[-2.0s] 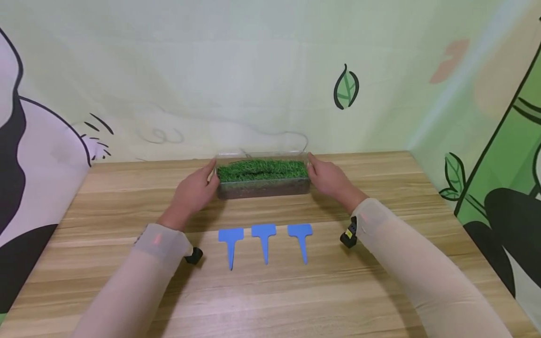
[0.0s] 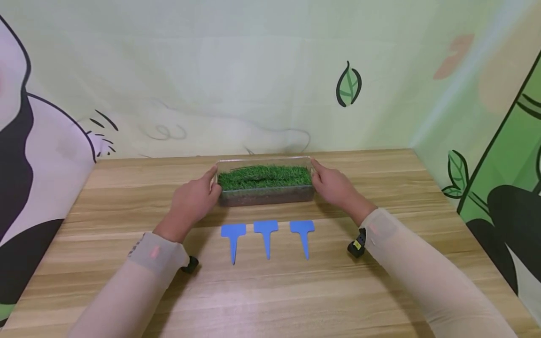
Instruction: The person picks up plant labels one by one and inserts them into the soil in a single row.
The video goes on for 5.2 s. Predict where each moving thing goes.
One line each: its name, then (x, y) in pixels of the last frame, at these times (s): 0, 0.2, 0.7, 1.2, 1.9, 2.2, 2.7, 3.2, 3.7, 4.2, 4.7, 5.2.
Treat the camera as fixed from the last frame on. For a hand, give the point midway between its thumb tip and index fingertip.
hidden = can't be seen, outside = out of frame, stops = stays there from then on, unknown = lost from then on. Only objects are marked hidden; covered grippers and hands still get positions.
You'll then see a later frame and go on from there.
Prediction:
blue T-shaped plant label: (303, 231) (303, 231) (303, 231) (303, 231) (303, 231) (303, 231) (303, 231) (306, 230) (306, 230) (307, 227) (309, 223) (303, 193)
right hand: (306, 165) (306, 165) (307, 165) (306, 164) (300, 204) (295, 221) (296, 227) (299, 228) (301, 228) (300, 223) (297, 211) (298, 186)

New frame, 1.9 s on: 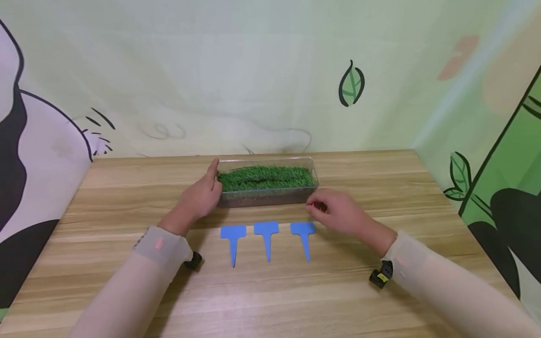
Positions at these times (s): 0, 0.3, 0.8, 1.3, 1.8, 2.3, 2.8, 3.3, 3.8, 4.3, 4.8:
blue T-shaped plant label: (303, 233) (303, 233) (303, 233) (306, 232) (307, 231) (308, 229) (309, 224) (304, 195) (297, 164) (293, 165) (291, 170)
right hand: (301, 205) (295, 222) (297, 229) (300, 230) (301, 229) (300, 225) (298, 213) (300, 187) (296, 161) (290, 162) (288, 165)

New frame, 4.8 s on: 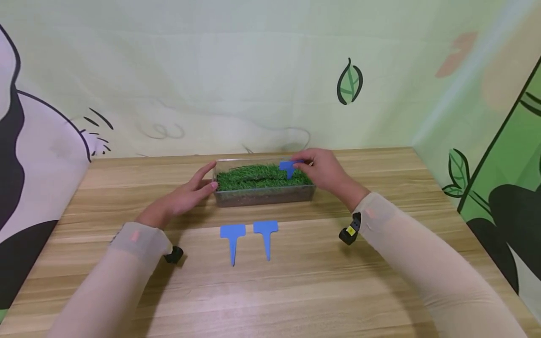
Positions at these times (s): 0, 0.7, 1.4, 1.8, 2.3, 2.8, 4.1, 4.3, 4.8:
right hand: (287, 164) (286, 165) (288, 162) (291, 166) (282, 194) (267, 214) (260, 227) stops

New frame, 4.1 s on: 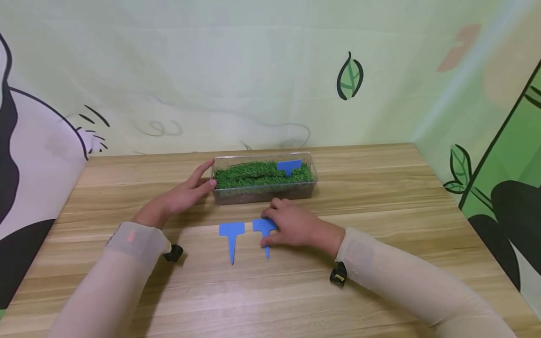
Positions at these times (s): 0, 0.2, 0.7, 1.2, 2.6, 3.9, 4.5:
blue T-shaped plant label: (265, 230) (266, 229) (267, 229) (269, 230) (270, 198) (275, 168) (270, 162)
right hand: (259, 225) (260, 225) (262, 225) (264, 226) (267, 191) (274, 164) (269, 156)

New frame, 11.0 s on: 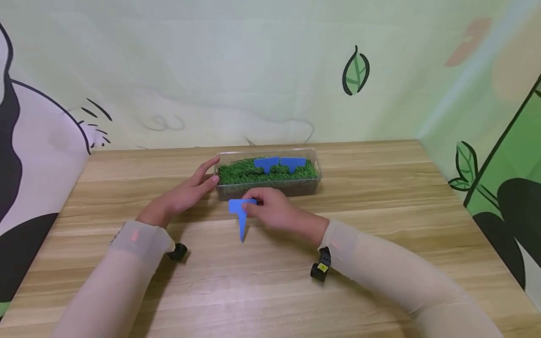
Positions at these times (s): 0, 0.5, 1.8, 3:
blue T-shaped plant label: (242, 210) (245, 183) (241, 160) (238, 168)
right hand: (241, 203) (245, 176) (240, 154) (238, 163)

